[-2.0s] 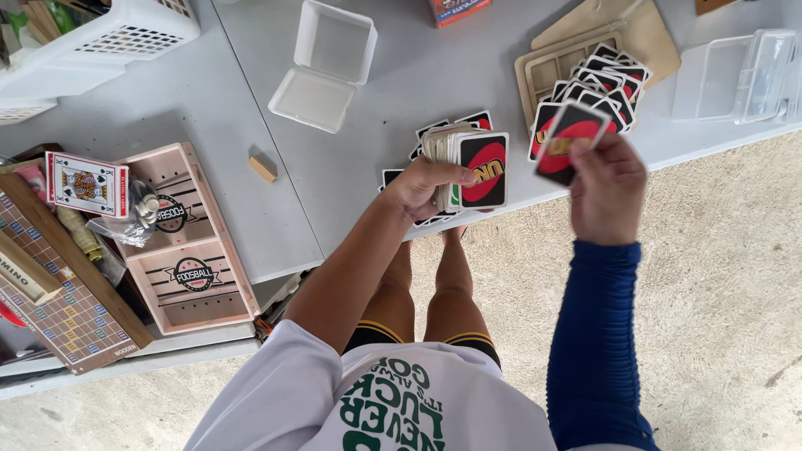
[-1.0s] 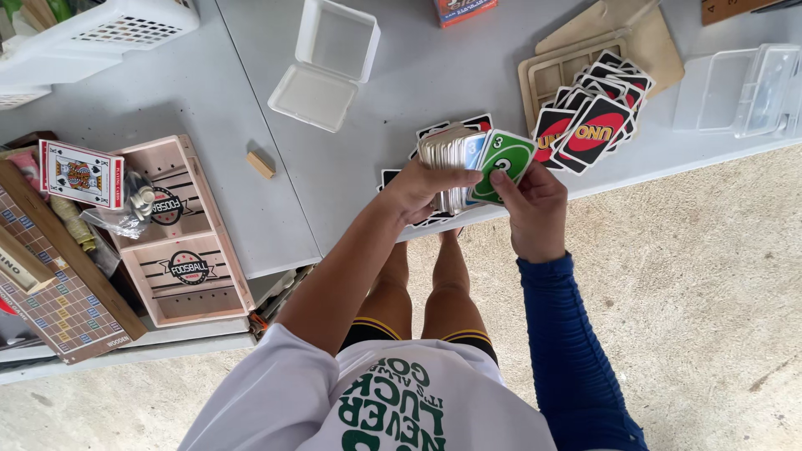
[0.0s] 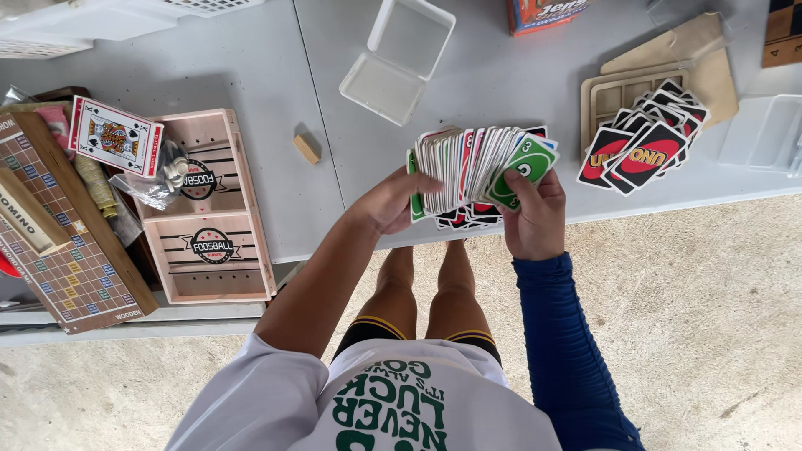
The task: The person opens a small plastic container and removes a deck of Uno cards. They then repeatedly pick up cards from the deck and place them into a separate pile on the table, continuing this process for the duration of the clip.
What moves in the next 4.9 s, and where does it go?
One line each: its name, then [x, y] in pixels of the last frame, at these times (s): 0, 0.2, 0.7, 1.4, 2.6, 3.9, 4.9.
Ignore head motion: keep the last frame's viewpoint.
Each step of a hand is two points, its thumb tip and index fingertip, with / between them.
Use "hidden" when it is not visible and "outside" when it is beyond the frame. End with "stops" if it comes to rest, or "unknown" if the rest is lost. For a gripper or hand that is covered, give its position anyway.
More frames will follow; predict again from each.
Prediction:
deck of Uno cards: [481, 170] [480, 172] [452, 189] [450, 197] [455, 174] [475, 155] [434, 154]
small stack of Uno cards: hidden hidden [353, 180] [342, 138] stops
pair of Uno cards: hidden hidden hidden hidden hidden [529, 163] [630, 135]
left hand: [448, 183]/[452, 161] [447, 176]/[453, 160] [377, 182]/[372, 160] [420, 170]/[463, 191] [454, 184]/[460, 164] [492, 174]/[489, 162] [445, 168]/[445, 149]
right hand: [511, 173]/[517, 155] [509, 178]/[515, 158] [460, 192]/[453, 171] [439, 240]/[453, 222] [523, 168]/[568, 139] [527, 170]/[533, 163] [582, 140]/[633, 141]

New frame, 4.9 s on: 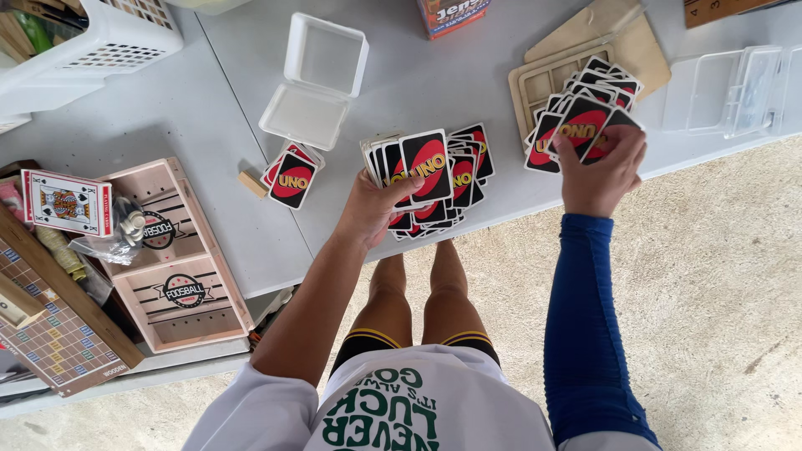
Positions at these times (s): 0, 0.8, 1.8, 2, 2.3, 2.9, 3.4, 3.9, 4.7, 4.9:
deck of Uno cards: [409, 168] [428, 177] [437, 167] [442, 170] [429, 169] [447, 167] [484, 153] [426, 143] [415, 142] [401, 141]
pair of Uno cards: [595, 132] [608, 109] [608, 109] [608, 109] [608, 109] hidden hidden hidden hidden hidden
Uno card: [426, 165] [484, 182] [577, 139] [577, 139] [577, 139] hidden hidden hidden hidden hidden
Uno card: hidden [436, 175] [489, 162] [599, 122] [647, 118] stops
Uno card: hidden hidden hidden [448, 174] [461, 174] [569, 137] [607, 136] stops
Uno card: hidden hidden hidden hidden hidden hidden [492, 159] [477, 173] hidden hidden
Uno card: hidden hidden hidden hidden hidden hidden hidden [438, 148] [502, 177] [466, 170]
left hand: [420, 181]/[419, 162] [435, 184]/[437, 168] [458, 181]/[454, 163] [451, 178]/[452, 158] [441, 176]/[441, 159] [450, 175]/[450, 160] [488, 165]/[489, 146] [436, 153]/[437, 133] [424, 148]/[422, 129] [414, 151]/[405, 124]
right hand: [558, 138]/[608, 135] [494, 180]/[496, 180] [506, 152]/[509, 150] [570, 138]/[624, 112] [474, 167]/[473, 172] [581, 127]/[606, 115] [603, 136]/[644, 114] [481, 172]/[494, 155] [504, 169]/[508, 166] [462, 181]/[486, 157]

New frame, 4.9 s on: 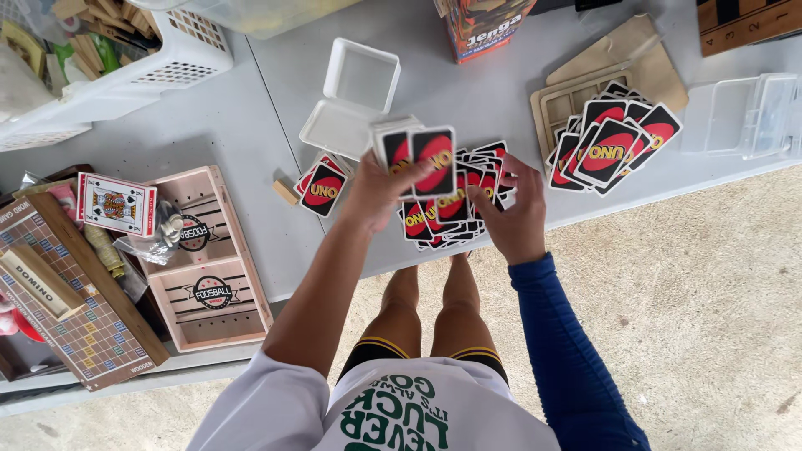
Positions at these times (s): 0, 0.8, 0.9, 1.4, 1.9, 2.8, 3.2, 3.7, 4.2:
deck of Uno cards: [416, 158] [493, 177] [500, 176] [497, 175] [483, 166] [427, 174] [419, 178] [439, 185] [500, 161]
Uno card: [432, 162] [607, 154] [607, 154] hidden hidden hidden hidden hidden hidden
Uno card: hidden [506, 187] [517, 187] [632, 167] [632, 167] [632, 167] [632, 167] [632, 167] hidden
Uno card: hidden hidden hidden [551, 176] [583, 160] [603, 156] [603, 156] [603, 156] hidden
Uno card: hidden hidden hidden [502, 177] [497, 165] [459, 201] hidden hidden hidden
Uno card: hidden hidden hidden hidden hidden [433, 176] [462, 197] hidden hidden
Uno card: hidden hidden hidden hidden hidden hidden [424, 179] [537, 173] [581, 154]
left hand: [429, 168]/[421, 143] [508, 190]/[505, 170] [513, 191]/[505, 169] [506, 184]/[504, 171] [491, 175]/[491, 161] [439, 176]/[439, 168] [427, 178]/[432, 170] [447, 188]/[451, 177] [510, 162]/[513, 153]
right hand: [476, 196]/[500, 173] [602, 167]/[660, 150] [546, 182]/[560, 164] [559, 173]/[568, 158] [594, 158]/[607, 143] [485, 199]/[510, 177] [477, 201]/[507, 173] [556, 163]/[556, 161] [600, 145]/[606, 135]

